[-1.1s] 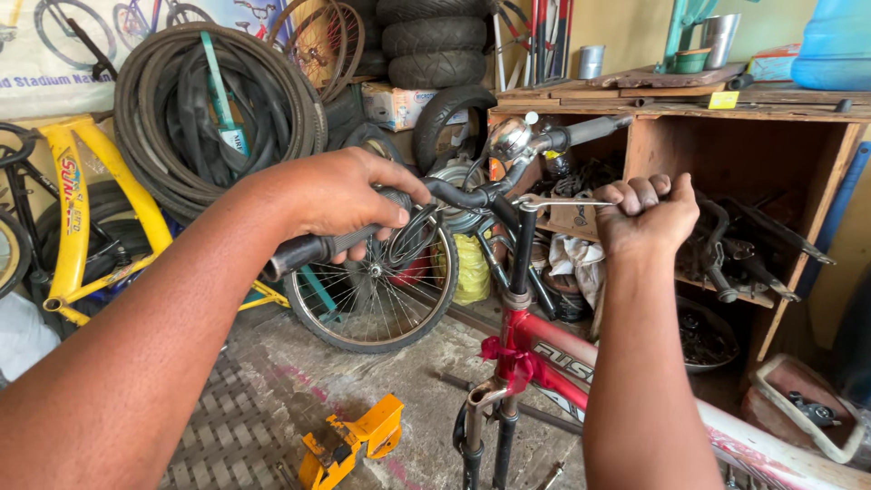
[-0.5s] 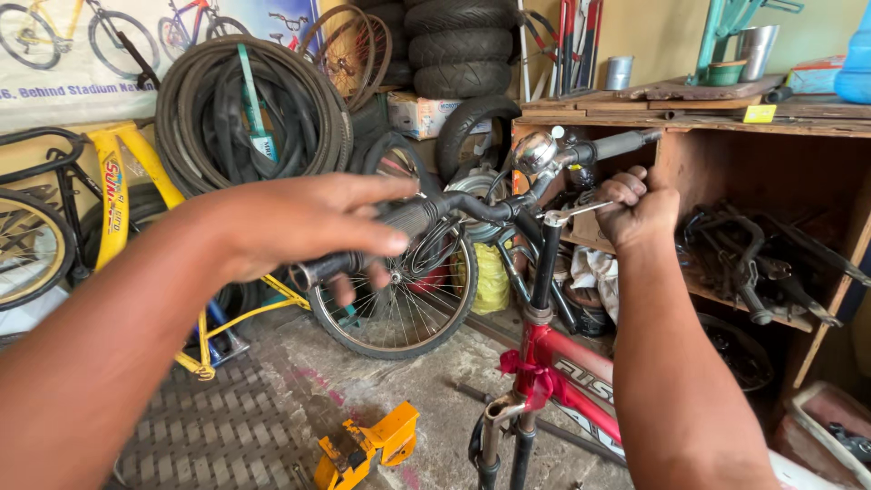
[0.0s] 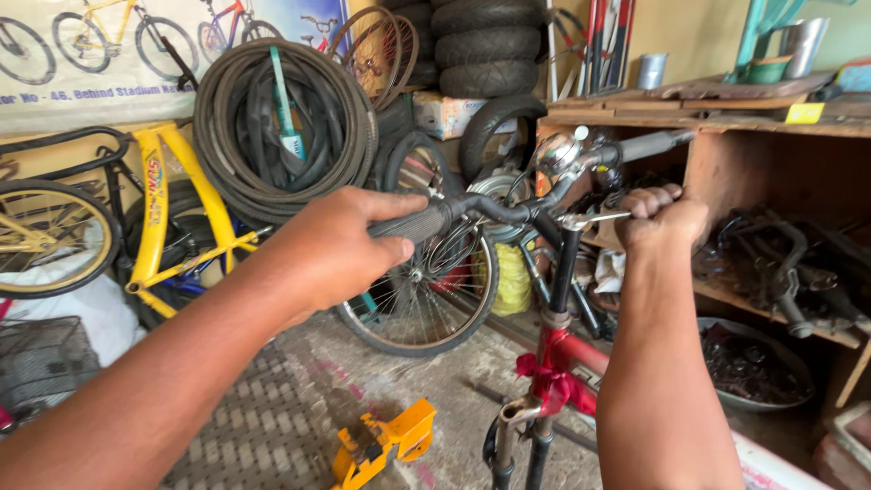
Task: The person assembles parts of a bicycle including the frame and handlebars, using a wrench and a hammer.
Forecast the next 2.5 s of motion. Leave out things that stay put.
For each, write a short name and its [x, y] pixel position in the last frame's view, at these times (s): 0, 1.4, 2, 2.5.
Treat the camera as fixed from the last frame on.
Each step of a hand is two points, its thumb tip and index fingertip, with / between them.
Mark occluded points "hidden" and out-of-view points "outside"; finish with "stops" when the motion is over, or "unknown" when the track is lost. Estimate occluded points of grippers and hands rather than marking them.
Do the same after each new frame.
silver wrench: [599, 216] hidden outside outside
black handlebar with bell: [517, 214] [533, 232] [572, 214] hidden
left hand: [413, 252]/[425, 203] [420, 200]/[435, 192] [420, 180]/[413, 211] [423, 251]/[404, 249]
right hand: [680, 187]/[678, 194] [542, 404]/[545, 408] outside [555, 391]/[569, 358]

